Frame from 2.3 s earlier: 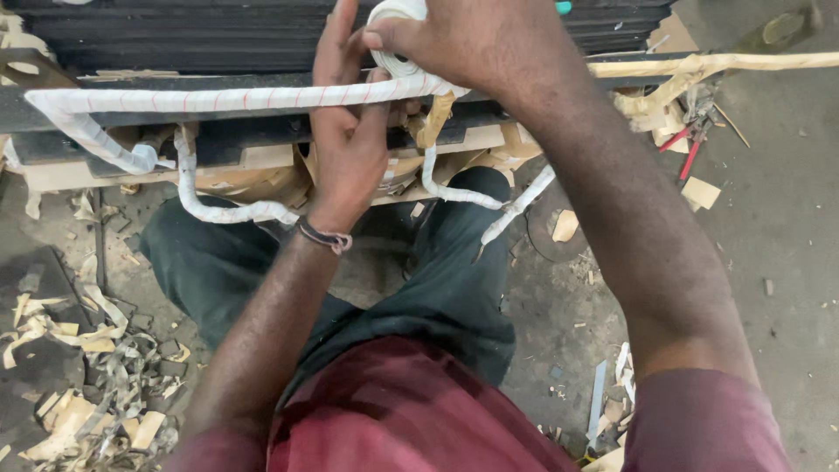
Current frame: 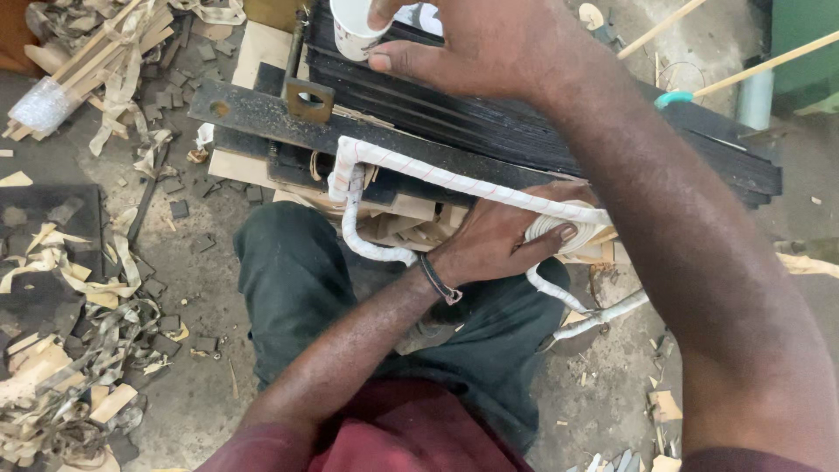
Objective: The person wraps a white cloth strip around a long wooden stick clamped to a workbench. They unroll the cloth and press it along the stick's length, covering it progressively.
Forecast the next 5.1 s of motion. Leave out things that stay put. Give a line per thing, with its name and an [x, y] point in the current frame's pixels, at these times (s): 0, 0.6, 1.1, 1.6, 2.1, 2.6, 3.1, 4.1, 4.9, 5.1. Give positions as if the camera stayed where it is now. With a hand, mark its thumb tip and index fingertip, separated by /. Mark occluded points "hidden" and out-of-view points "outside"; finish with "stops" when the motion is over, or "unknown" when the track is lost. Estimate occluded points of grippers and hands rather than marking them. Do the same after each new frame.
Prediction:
roll of white cloth tape: [557, 233] [561, 226] [562, 233] [550, 229] [539, 225] [540, 225] [564, 227] stops
left hand: [571, 235]/[587, 189] [576, 232]/[593, 198] [571, 239]/[579, 210] [558, 233]/[566, 207] [546, 230]/[549, 202] [546, 228]/[549, 201] [557, 237]/[575, 205] [571, 233]/[581, 202] [559, 233]/[570, 197] [560, 239]/[566, 204]

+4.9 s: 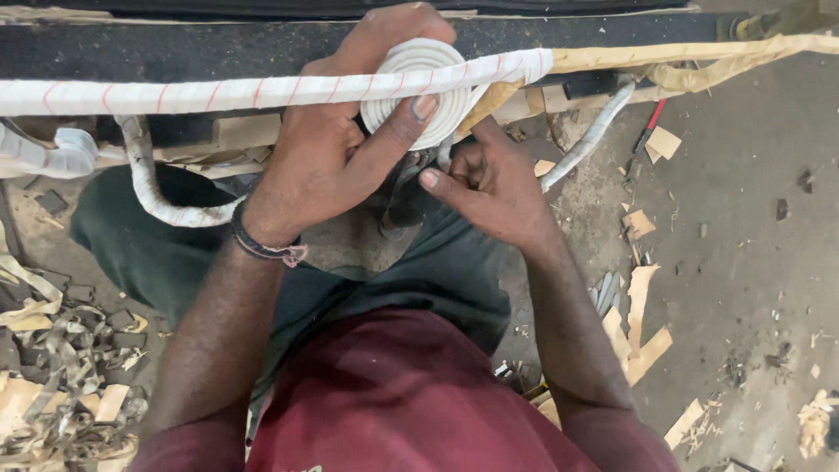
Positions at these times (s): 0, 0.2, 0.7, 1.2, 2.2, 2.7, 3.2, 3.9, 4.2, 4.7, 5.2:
roll of white cloth tape: [417, 92] [421, 95] [431, 137] [486, 158] [523, 105] [472, 48] [447, 52] [437, 137] [436, 151] [445, 160] [492, 147]
left hand: [421, 100]/[418, 37] [427, 108]/[420, 52] [452, 145]/[418, 98] [509, 181]/[479, 149] [457, 89]/[488, 67] [473, 65]/[455, 30] [452, 60]/[419, 49] [447, 137]/[451, 100] [450, 147]/[448, 109] [463, 175]/[451, 146] [471, 181]/[460, 170]
right hand: [425, 185]/[445, 115] [421, 176]/[446, 99] [463, 188]/[501, 161] [487, 170]/[531, 172] [533, 99]/[569, 71] [500, 75]/[517, 48] [494, 87]/[501, 60] [483, 155]/[492, 136] [442, 171]/[448, 148] [466, 171]/[462, 142] [509, 139]/[521, 112]

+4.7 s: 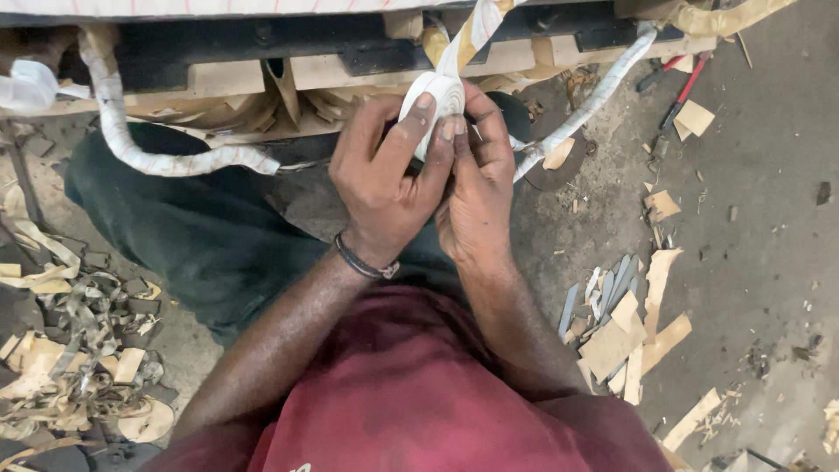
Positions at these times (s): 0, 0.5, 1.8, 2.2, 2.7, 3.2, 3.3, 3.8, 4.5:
roll of white cloth tape: [431, 110] [485, 98] [445, 30] [408, 42] [367, 66] [355, 58] [346, 56] [366, 52] [390, 111]
left hand: [448, 123]/[432, 89] [457, 130]/[444, 117] [432, 43]/[423, 1] [401, 73]/[373, 15] [350, 91]/[357, 25] [366, 87]/[345, 25] [365, 85]/[348, 26] [368, 91]/[386, 23] [393, 126]/[376, 79]
right hand: [456, 124]/[453, 94] [502, 88]/[517, 59] [513, 25]/[545, 10] [516, 68]/[539, 44] [417, 145]/[435, 69] [401, 154]/[435, 82] [405, 152]/[436, 77] [415, 133]/[422, 68] [416, 122]/[423, 78]

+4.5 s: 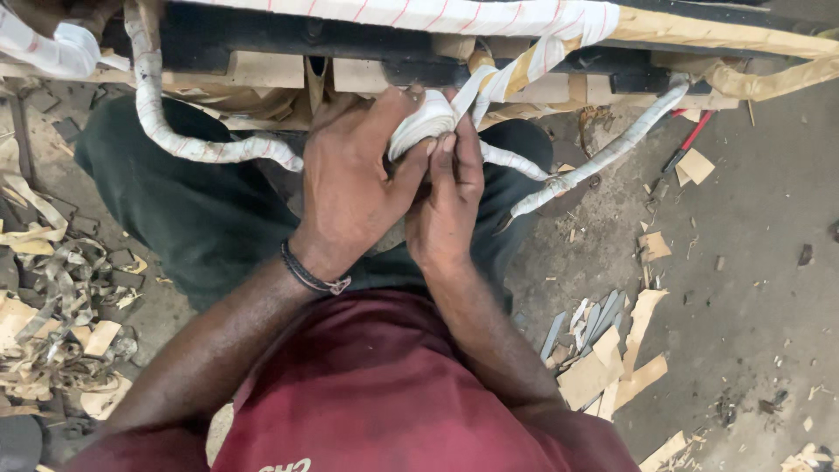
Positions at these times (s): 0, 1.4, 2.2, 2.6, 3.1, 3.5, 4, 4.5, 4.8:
roll of white cloth tape: [422, 126] [523, 130] [553, 72] [567, 59] outside [410, 59] [432, 78] [441, 118] [445, 106]
left hand: [424, 143]/[416, 95] [478, 93]/[459, 88] [486, 58]/outside [507, 40]/outside [470, 57]/outside [419, 75]/[392, 18] [401, 103]/[406, 34] [412, 135]/[422, 80] [426, 137]/[432, 85]
right hand: [446, 141]/[457, 97] [551, 105]/[555, 87] [602, 72]/[581, 71] [565, 83]/[613, 56] [566, 68]/[587, 45] [428, 162]/[481, 88] [418, 144]/[471, 67] [466, 136]/[475, 86] [447, 137]/[457, 86]

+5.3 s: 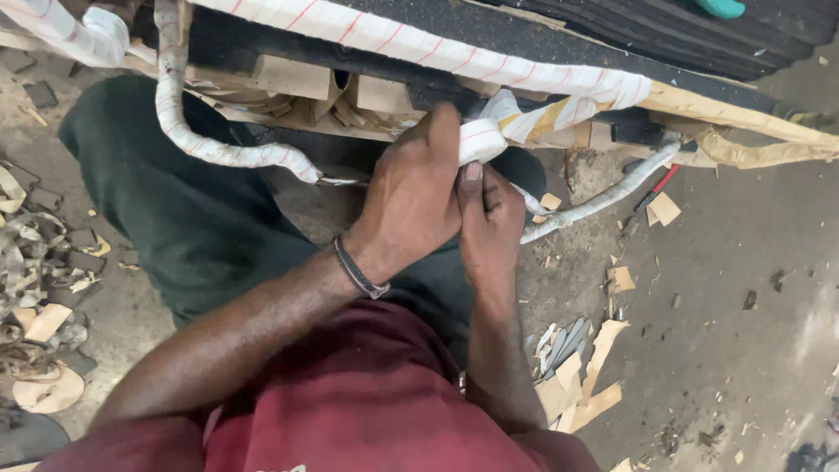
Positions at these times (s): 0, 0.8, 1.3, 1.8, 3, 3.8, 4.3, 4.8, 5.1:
roll of white cloth tape: [477, 142] [484, 163] [501, 170] [494, 176] [524, 205] [484, 160] [456, 128] [441, 166] [457, 179]
left hand: [458, 172]/[448, 132] [482, 190]/[463, 138] [476, 189]/[467, 149] [473, 185]/[450, 158] [441, 161]/[436, 132] [436, 106]/[432, 117] [455, 138]/[437, 122] [465, 182]/[452, 139] [457, 192]/[430, 158]
right hand: [469, 165]/[451, 172] [502, 182]/[482, 182] [518, 177]/[522, 154] [505, 193]/[524, 170] [520, 209]/[535, 200] unknown

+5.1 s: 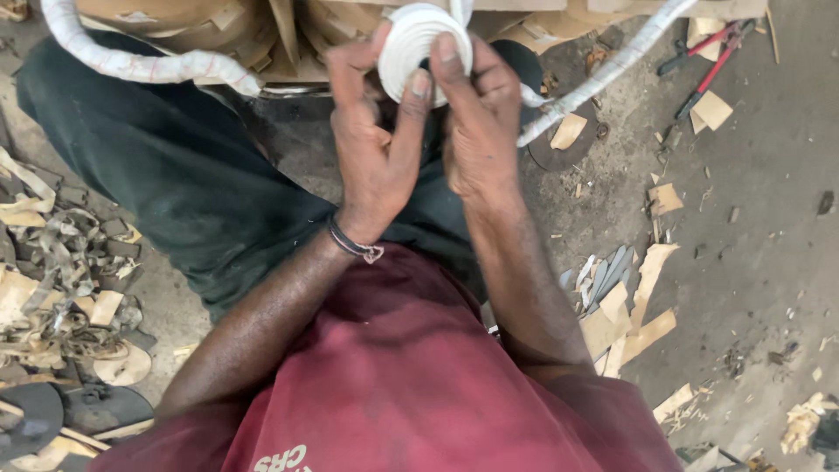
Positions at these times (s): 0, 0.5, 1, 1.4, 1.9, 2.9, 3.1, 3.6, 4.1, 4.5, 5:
roll of white cloth tape: [425, 54] outside outside outside outside [540, 31] outside outside outside outside [436, 33]
left hand: [421, 62]/[382, 25] [430, 16]/outside outside outside outside [464, 39]/outside outside outside outside outside [417, 26]/outside
right hand: [450, 47]/[427, 31] outside outside outside [505, 36]/[469, 20] outside outside outside outside [494, 21]/[440, 19] [468, 31]/[447, 35]

